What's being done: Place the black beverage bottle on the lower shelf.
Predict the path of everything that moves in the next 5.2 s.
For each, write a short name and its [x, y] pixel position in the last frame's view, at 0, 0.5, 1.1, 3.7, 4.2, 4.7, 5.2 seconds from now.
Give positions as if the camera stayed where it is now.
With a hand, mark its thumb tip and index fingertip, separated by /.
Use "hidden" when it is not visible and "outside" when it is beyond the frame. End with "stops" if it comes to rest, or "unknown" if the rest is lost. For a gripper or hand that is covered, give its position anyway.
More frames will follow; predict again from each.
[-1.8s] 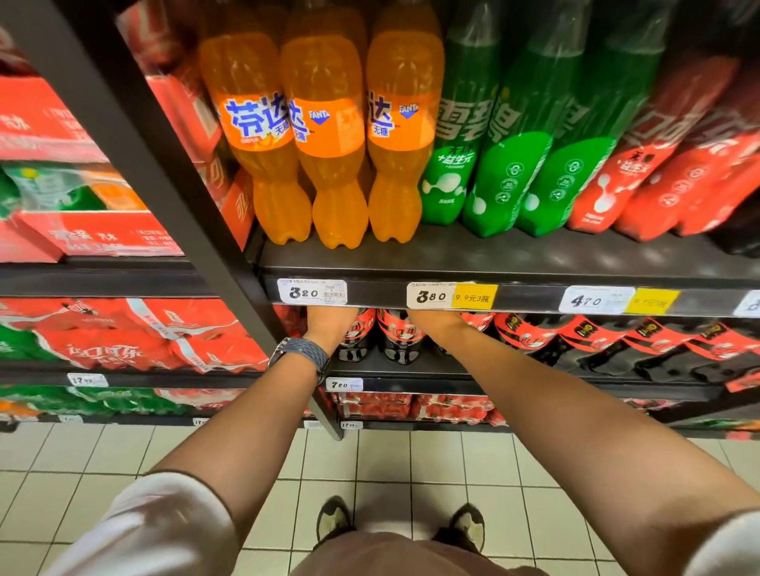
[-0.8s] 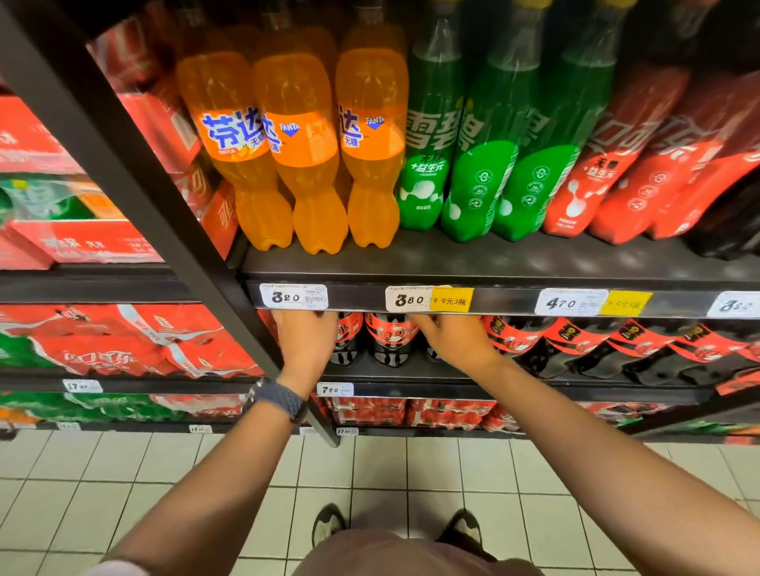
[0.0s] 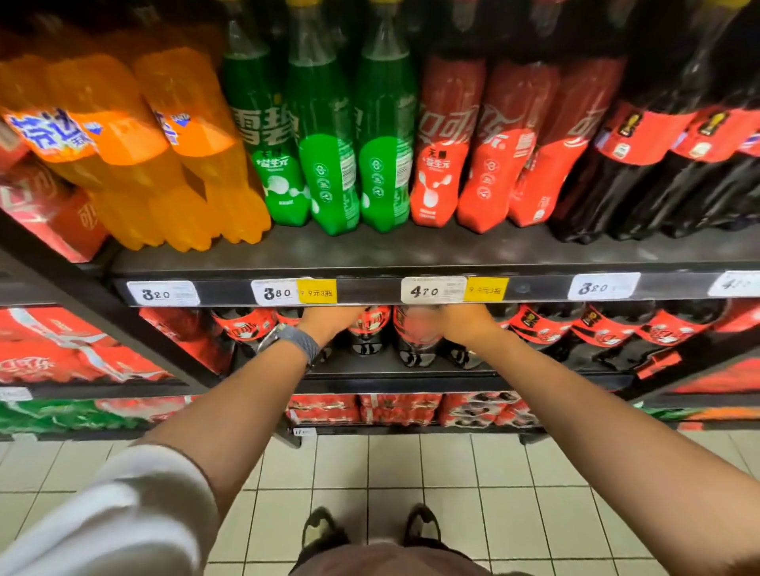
left hand: [372, 294]/[370, 290] [374, 301]/[362, 300] [378, 310]/[364, 297] [444, 301]/[435, 296] [448, 305]/[441, 288] [522, 317]/[491, 316] [504, 304]/[492, 284]
right hand: [410, 308]/[414, 288] [425, 295]/[427, 291] [423, 306]/[427, 304] [488, 302]/[496, 302] [480, 300]/[490, 297] [595, 308]/[592, 300] [558, 302]/[550, 285]

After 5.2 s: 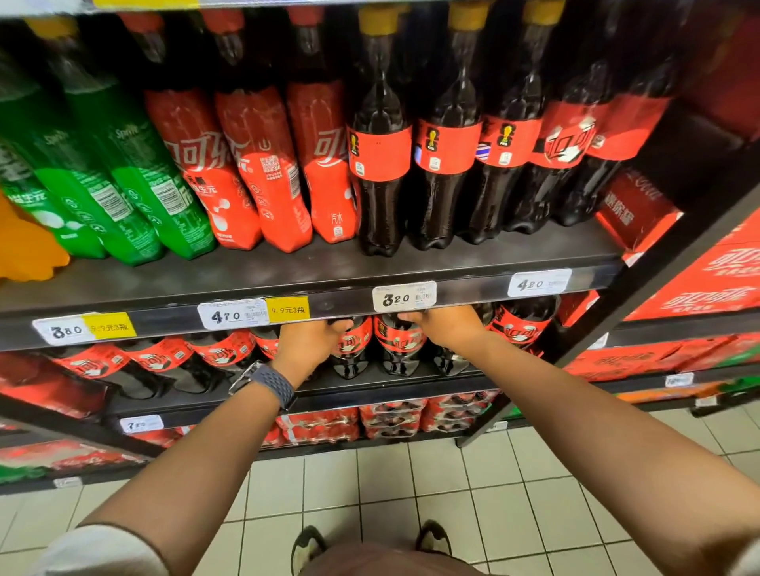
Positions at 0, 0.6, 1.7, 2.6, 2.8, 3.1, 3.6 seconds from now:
left hand: [348, 318]/[340, 299] [405, 339]/[386, 313] [421, 317]/[403, 297] [475, 323]/[456, 285] [474, 324]/[455, 283] [476, 322]/[458, 288] [334, 381]/[323, 341]
right hand: [403, 311]/[400, 295] [477, 334]/[495, 284] [466, 317]/[479, 297] [542, 313]/[550, 290] [519, 292]/[531, 279] [528, 293]/[538, 273] [474, 365]/[482, 325]

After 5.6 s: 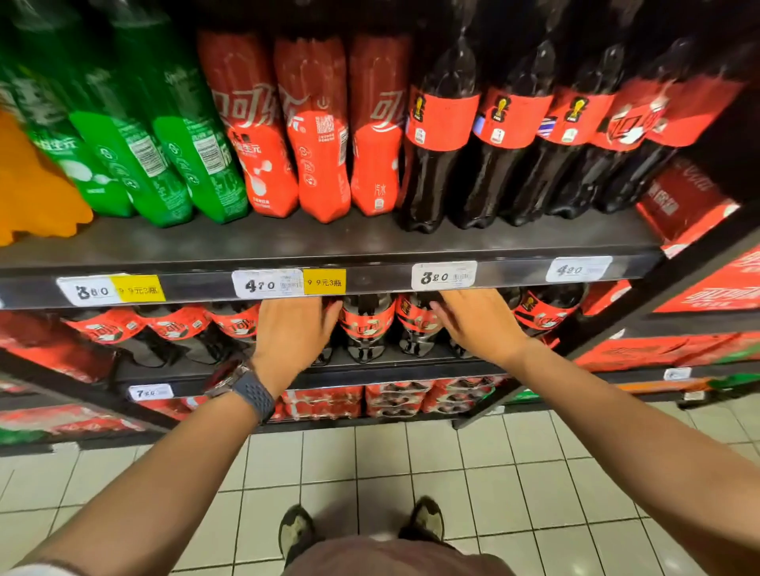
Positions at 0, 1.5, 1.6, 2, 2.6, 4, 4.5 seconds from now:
left hand: [333, 305]/[312, 300] [388, 295]/[372, 285] [390, 294]/[371, 282] [388, 291]/[372, 275] [354, 314]/[340, 288] [222, 303]/[216, 312] unknown

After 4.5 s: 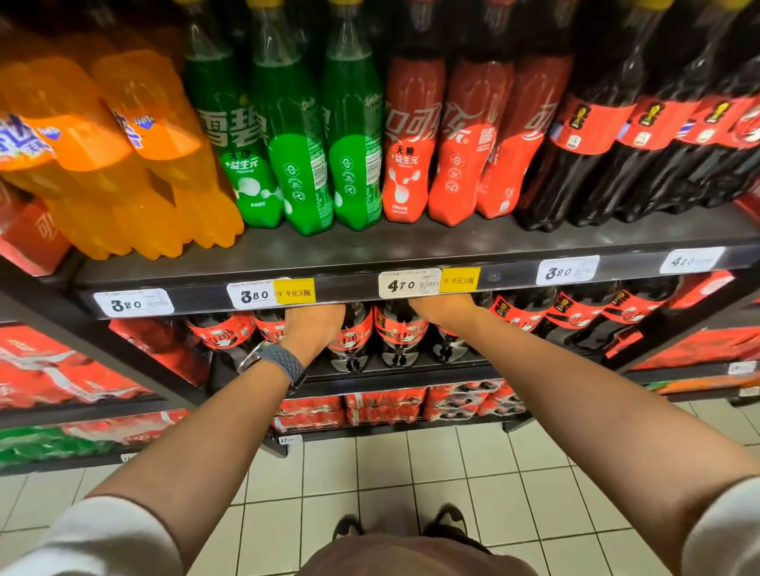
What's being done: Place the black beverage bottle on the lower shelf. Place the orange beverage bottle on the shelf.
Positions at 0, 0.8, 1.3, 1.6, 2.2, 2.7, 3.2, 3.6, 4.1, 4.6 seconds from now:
black cola bottle with red label: [228, 336] [228, 336] [238, 340] [239, 340] [235, 344] [226, 350] [217, 351] [190, 353] [119, 357] [119, 357]
black cola bottle with red label: [349, 336] [349, 336] [343, 335] [332, 338] [330, 340] [327, 342] [329, 340] [318, 340] [272, 343] [272, 343]

